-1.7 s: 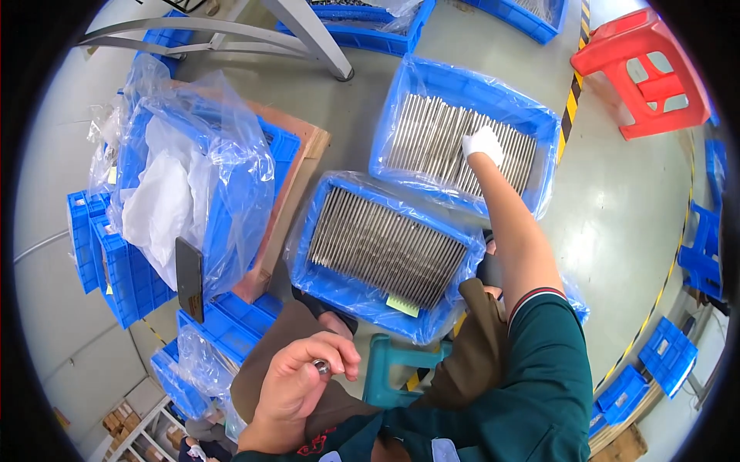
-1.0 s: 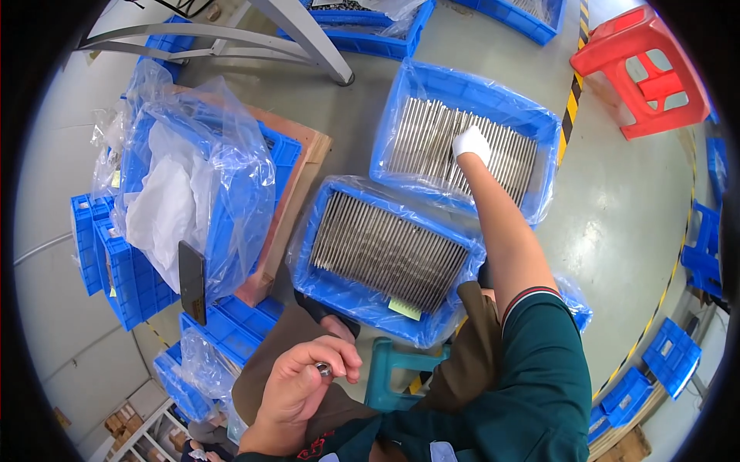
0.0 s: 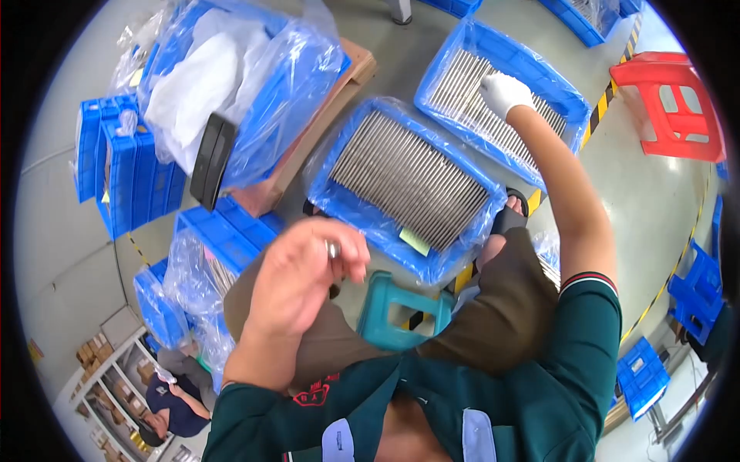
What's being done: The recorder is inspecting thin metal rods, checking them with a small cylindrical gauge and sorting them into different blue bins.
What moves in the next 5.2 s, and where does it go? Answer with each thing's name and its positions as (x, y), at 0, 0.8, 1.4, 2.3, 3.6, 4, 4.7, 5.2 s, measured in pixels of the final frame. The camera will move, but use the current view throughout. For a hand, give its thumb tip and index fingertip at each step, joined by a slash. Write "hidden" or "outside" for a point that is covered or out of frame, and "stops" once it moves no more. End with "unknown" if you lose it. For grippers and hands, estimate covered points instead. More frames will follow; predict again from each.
small cylindrical metal gauge: (332, 249) (238, 248) (233, 250) hidden hidden hidden hidden (433, 306)
bunch of thin metal rods: hidden (390, 178) (404, 166) (517, 232) (476, 251) (486, 249) (589, 260) (639, 253)
left hand: (312, 245)/(349, 255) (214, 241)/(253, 247) (214, 244)/(250, 249) (362, 181)/(393, 195) (388, 220)/(426, 223) (435, 255)/(462, 254) (475, 320)/(473, 327) (422, 300)/(438, 310)
right hand: (486, 91)/(488, 94) (377, 168)/(396, 168) (416, 173)/(419, 172) (508, 212)/(490, 218) (463, 292)/(459, 285) (467, 292)/(468, 286) (557, 268)/(542, 271) (616, 240)/(595, 255)

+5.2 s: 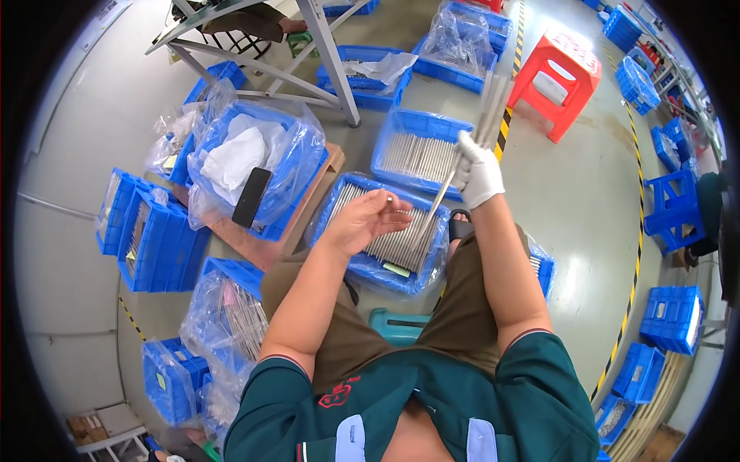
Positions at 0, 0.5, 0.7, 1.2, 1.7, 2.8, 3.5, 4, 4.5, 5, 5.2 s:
small cylindrical metal gauge: (390, 199) (367, 181) (358, 174) (337, 159) hidden hidden hidden hidden (349, 157) hidden hidden
bunch of thin metal rods: (482, 131) (404, 155) (390, 160) (381, 179) (395, 160) (448, 191) (407, 186) (401, 186) (387, 180) stops
left hand: (381, 191)/(395, 205) (412, 211)/(417, 224) (362, 173)/(371, 183) (326, 155)/(344, 158) (374, 167)/(386, 169) (424, 221)/(424, 237) (403, 194)/(414, 210) (397, 192)/(409, 206) (330, 154)/(348, 157) (358, 160)/(374, 161) (371, 164)/(384, 165)
right hand: (464, 133)/(463, 149) (392, 173)/(398, 181) (397, 179)/(403, 190) (396, 195)/(398, 200) (397, 183)/(395, 189) (473, 129)/(470, 135) (400, 178)/(405, 187) (396, 182)/(401, 189) (405, 186)/(409, 203) (399, 185)/(399, 193) (397, 182)/(397, 188)

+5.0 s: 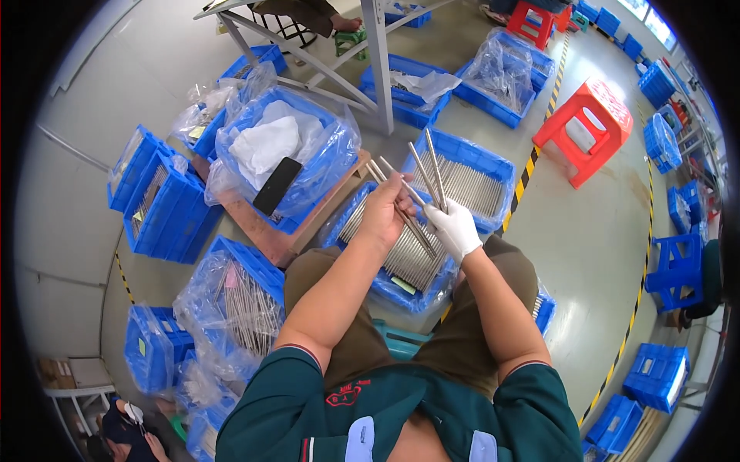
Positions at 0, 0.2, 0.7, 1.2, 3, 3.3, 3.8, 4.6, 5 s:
bunch of thin metal rods: (417, 200) (420, 201) (420, 203) (441, 216) (407, 203) (408, 202) (417, 215) (437, 239) (411, 242)
left hand: (395, 173)/(409, 178) (407, 180)/(419, 184) (415, 187)/(425, 194) (436, 207)/(443, 225) (374, 166)/(392, 173) (382, 169)/(399, 175) (421, 197)/(431, 202) (433, 223)/(438, 240) (416, 206)/(425, 222)
right hand: (429, 206)/(426, 213) (427, 203)/(425, 208) (430, 193)/(429, 206) (444, 179)/(442, 191) (432, 213)/(431, 222) (429, 212)/(427, 215) (428, 197)/(421, 194) (495, 158)/(493, 170) (415, 197)/(423, 210)

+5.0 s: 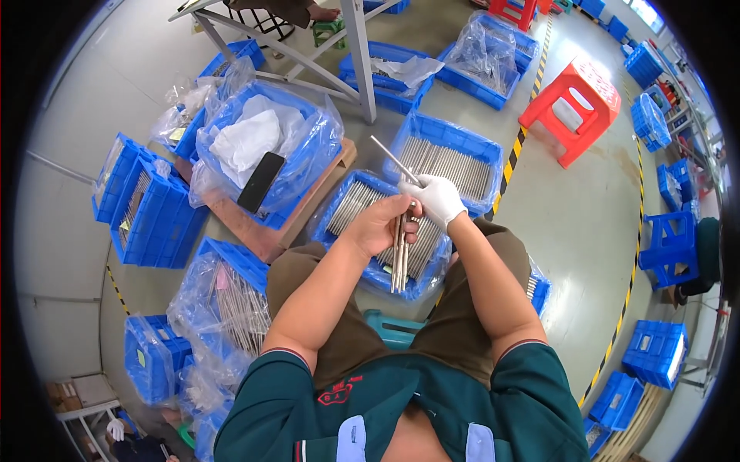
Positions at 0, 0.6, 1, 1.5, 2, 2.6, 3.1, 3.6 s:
small cylindrical metal gauge: hidden (361, 163) (374, 166) hidden hidden hidden hidden (387, 191)
bunch of thin metal rods: (401, 231) (375, 195) (383, 200) (398, 216) (410, 230) (405, 226) (414, 234) (453, 143)
left hand: (404, 194)/(414, 210) (351, 155)/(368, 160) (365, 160)/(381, 165) (400, 181)/(412, 186) (419, 200)/(426, 216) (400, 192)/(411, 207) (417, 203)/(425, 217) (383, 184)/(394, 198)
right hand: (403, 184)/(412, 198) (414, 206)/(405, 202) (410, 202)/(404, 192) (412, 185)/(399, 177) (432, 157)/(427, 173) (426, 172)/(425, 191) (411, 192)/(431, 213) (457, 122)/(453, 125)

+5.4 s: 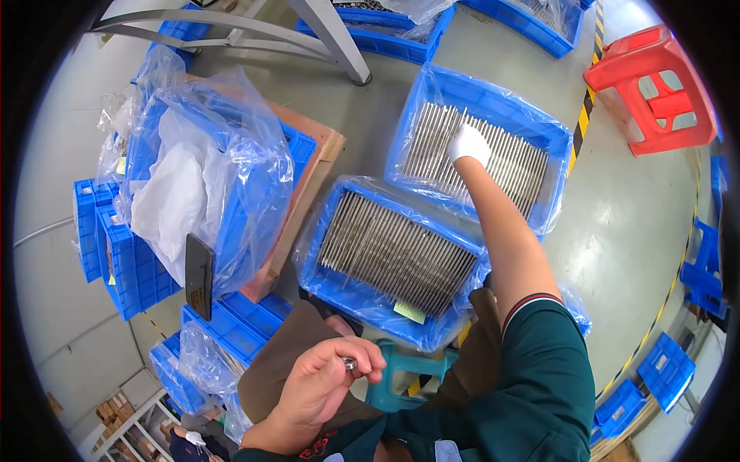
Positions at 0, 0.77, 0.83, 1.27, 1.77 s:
small cylindrical metal gauge: hidden (342, 376) (334, 376) (254, 356) (198, 381)
right hand: (460, 141)/(461, 140) (449, 152)/(451, 153) (444, 146)/(446, 146) (409, 218)/(418, 213) (374, 234)/(380, 233)

